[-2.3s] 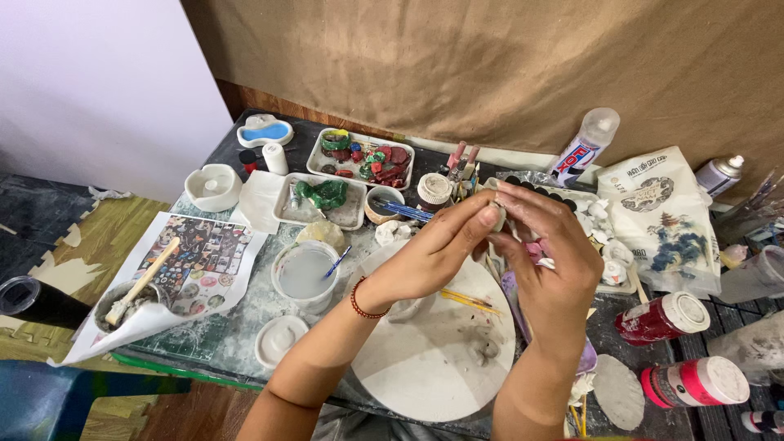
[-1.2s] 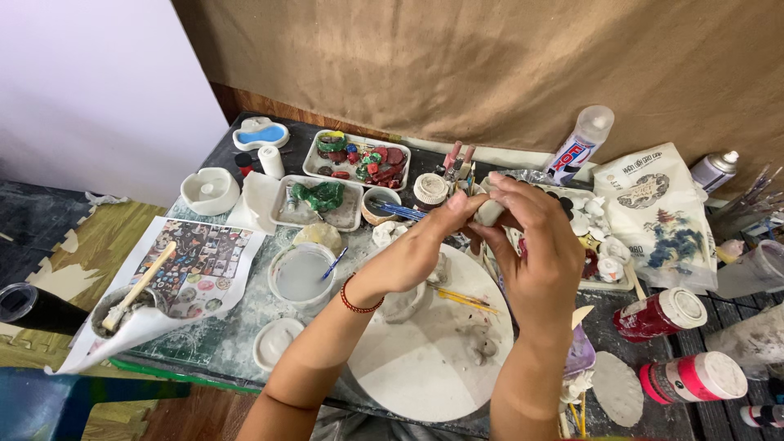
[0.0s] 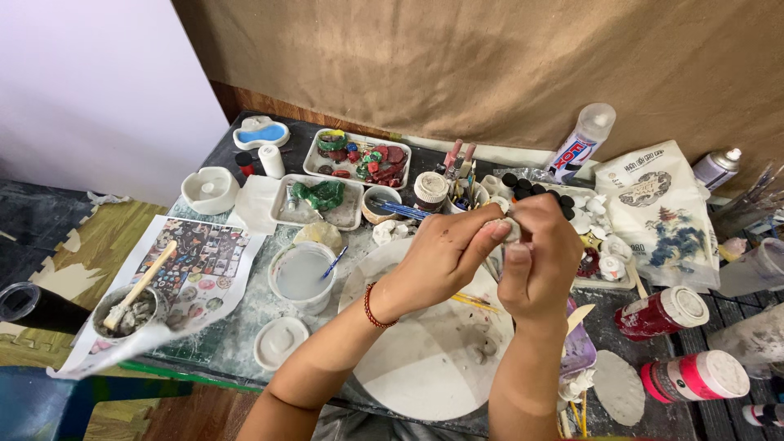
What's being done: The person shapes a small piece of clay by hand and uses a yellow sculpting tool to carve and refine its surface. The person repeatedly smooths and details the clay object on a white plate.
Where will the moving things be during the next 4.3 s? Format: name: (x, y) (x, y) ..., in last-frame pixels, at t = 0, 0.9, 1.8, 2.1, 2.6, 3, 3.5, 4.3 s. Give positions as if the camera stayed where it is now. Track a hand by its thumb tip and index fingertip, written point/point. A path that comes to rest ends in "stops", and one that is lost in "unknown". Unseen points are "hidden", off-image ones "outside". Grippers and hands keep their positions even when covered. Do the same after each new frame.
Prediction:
small clay piece: (510, 229) (514, 233) (536, 235) (548, 241) (565, 246) (579, 250) (578, 261) hidden
rough clay scrap: hidden hidden hidden hidden (515, 216) (497, 200) (469, 242) (437, 289)
left hand: (502, 227)/(494, 233) (504, 230)/(493, 242) (524, 257)/(536, 213) (523, 260)/(531, 234) (510, 230)/(522, 198) (499, 217)/(508, 183) (463, 272)/(466, 253) (459, 340)/(462, 299)
right hand: (515, 235)/(513, 217) (525, 252)/(511, 231) (566, 237)/(536, 225) (588, 249)/(538, 238) (586, 223)/(548, 220) (628, 246)/(566, 263) (582, 259)/(549, 263) (495, 345)/(491, 325)

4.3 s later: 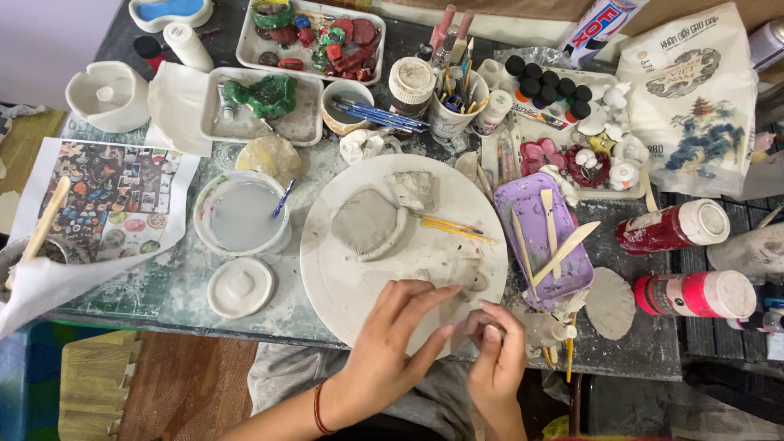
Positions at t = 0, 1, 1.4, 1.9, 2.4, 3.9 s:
small clay piece: hidden hidden hidden hidden (397, 307) (415, 293)
yellow sculpting tool: (451, 224) (451, 224) (451, 224) (451, 224) (451, 224) (441, 244)
left hand: (449, 332)/(453, 287) (377, 283)/(401, 229) (380, 294)/(417, 237) (380, 314)/(397, 230) (381, 252)/(426, 221) (414, 311)/(423, 285)
right hand: (489, 323)/(486, 300) (386, 312)/(394, 250) (388, 335)/(413, 247) (390, 335)/(411, 255) (401, 328)/(411, 287) (465, 262)/(473, 249)

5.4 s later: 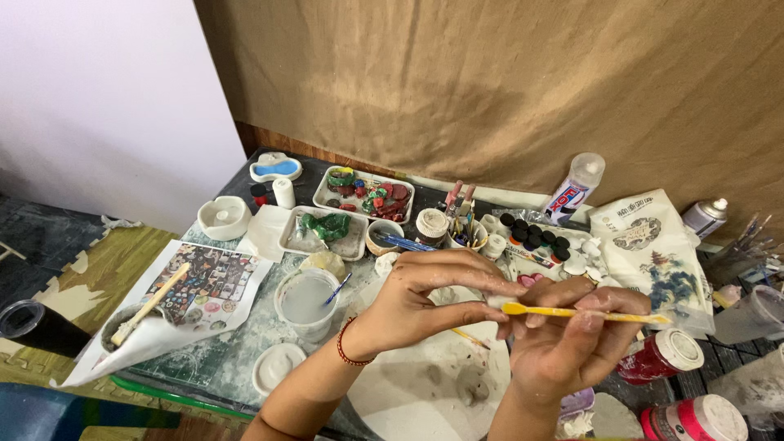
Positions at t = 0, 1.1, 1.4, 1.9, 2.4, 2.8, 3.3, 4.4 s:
small clay piece: (502, 301) (516, 292) (512, 291) (517, 292) (514, 294) (516, 291) stops
yellow sculpting tool: (583, 314) (611, 314) (608, 316) (637, 323) (624, 301) (632, 309) (615, 333) (613, 307)
left hand: (494, 320)/(510, 288) (507, 305)/(523, 280) (510, 304)/(528, 278) (509, 306)/(527, 280) (509, 308)/(521, 289) (511, 307)/(527, 281) (511, 295)/(534, 268) (508, 297)/(529, 277)
right hand: (597, 305)/(590, 304) (619, 313)/(627, 308) (618, 318)/(625, 310) (653, 310)/(643, 311) (648, 295)/(634, 298) (655, 305)/(638, 302) (618, 329)/(632, 319) (623, 311)/(621, 300)

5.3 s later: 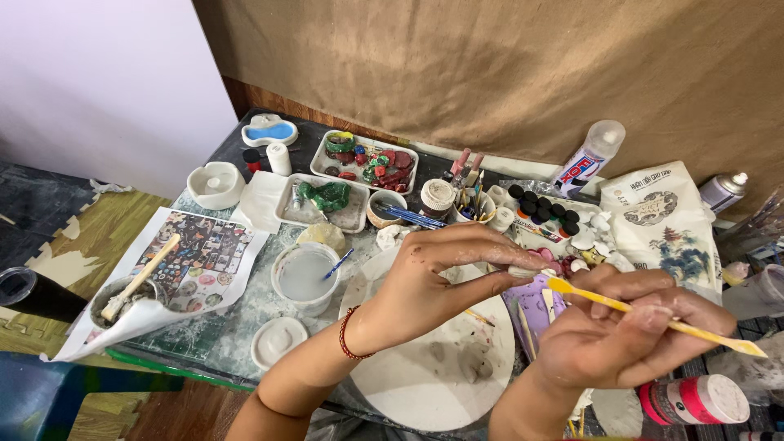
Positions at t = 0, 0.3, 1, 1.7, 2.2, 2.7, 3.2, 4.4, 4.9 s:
small clay piece: (523, 271) (521, 267) (521, 266) (519, 264) (513, 249) (479, 263) (456, 325) (469, 339) (468, 342)
yellow sculpting tool: (654, 317) (651, 297) (651, 293) (635, 305) (657, 282) (558, 261) (495, 247) stops
small clear spray bottle: hidden hidden hidden hidden hidden hidden (531, 354) (523, 384) (546, 381)
left hand: (517, 283)/(537, 259) (514, 282)/(534, 257) (513, 279)/(533, 256) (505, 278)/(528, 255) (508, 267)/(529, 247) (473, 280)/(485, 260) (456, 338)/(463, 319) (467, 351)/(476, 331) (466, 353)/(475, 334)
right hand: (648, 301)/(650, 297) (664, 285)/(649, 286) (668, 274)/(652, 285) (645, 297)/(641, 294) (661, 274)/(657, 271) (493, 277)/(503, 276) (558, 337)/(583, 336) (501, 386)/(529, 372) (527, 390)/(551, 376)

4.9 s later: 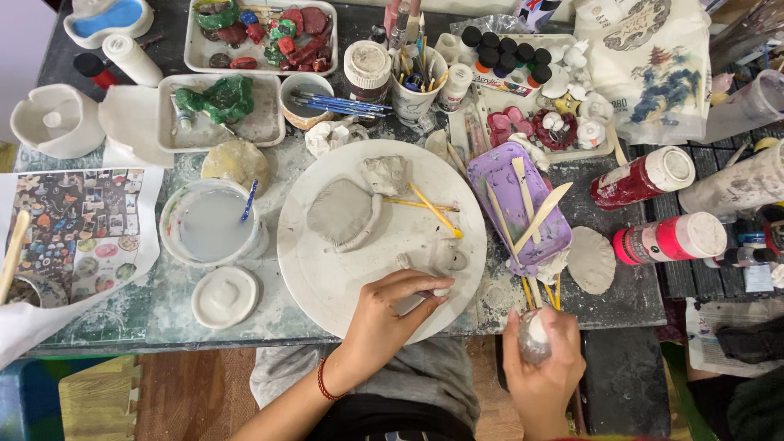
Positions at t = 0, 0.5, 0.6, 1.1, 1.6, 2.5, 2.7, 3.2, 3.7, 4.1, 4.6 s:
small clay piece: (441, 290) (432, 285) (428, 283) (420, 273) (432, 278) (466, 314) (466, 321) (468, 331) (474, 356) (473, 360) (465, 346)
small clear spray bottle: (534, 336) (531, 293) stops
clay animal figurine: (447, 256) (447, 256) (447, 256) (447, 256) (462, 302) (474, 327) (473, 333) (476, 347) (479, 371) (475, 377) (473, 348)
left hand: (440, 302)/(449, 280) (430, 298)/(439, 274) (427, 295)/(436, 271) (415, 284)/(423, 264) (429, 291)/(434, 267) (452, 324)/(464, 302) (454, 335)/(463, 310) (454, 343)/(464, 320) (458, 375)/(466, 353) (450, 372)/(459, 355) (463, 372)/(473, 333)
right hand: (512, 318)/(539, 308) (525, 303)/(588, 320) (525, 322)/(566, 355) (455, 301)/(473, 275) (459, 319)/(483, 304) (460, 338)/(491, 334) (453, 337)/(487, 333) (452, 341)/(483, 338) (450, 353)/(467, 349) (445, 353)/(462, 348) (456, 348)/(472, 338)

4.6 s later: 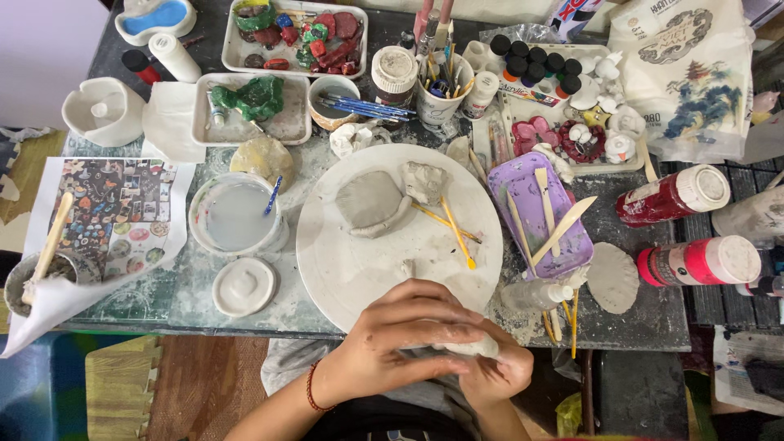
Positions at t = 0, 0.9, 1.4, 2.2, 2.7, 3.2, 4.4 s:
small clay piece: (465, 346) (456, 325) (463, 329) hidden hidden hidden hidden
clay animal figurine: (475, 347) (469, 341) (471, 341) (475, 343) (475, 331) (477, 328) (478, 345)
left hand: (461, 373)/(473, 335) (460, 348)/(468, 312) (464, 367)/(473, 321) (464, 367)/(470, 325) (467, 351)/(469, 311) (468, 346)/(468, 307) (474, 365)/(475, 331)
right hand: (458, 346)/(475, 336) (451, 349)/(487, 342) (460, 353)/(493, 342) (459, 343)/(484, 332) (462, 348)/(488, 341) (462, 342)/(487, 339) (461, 359)/(485, 348)

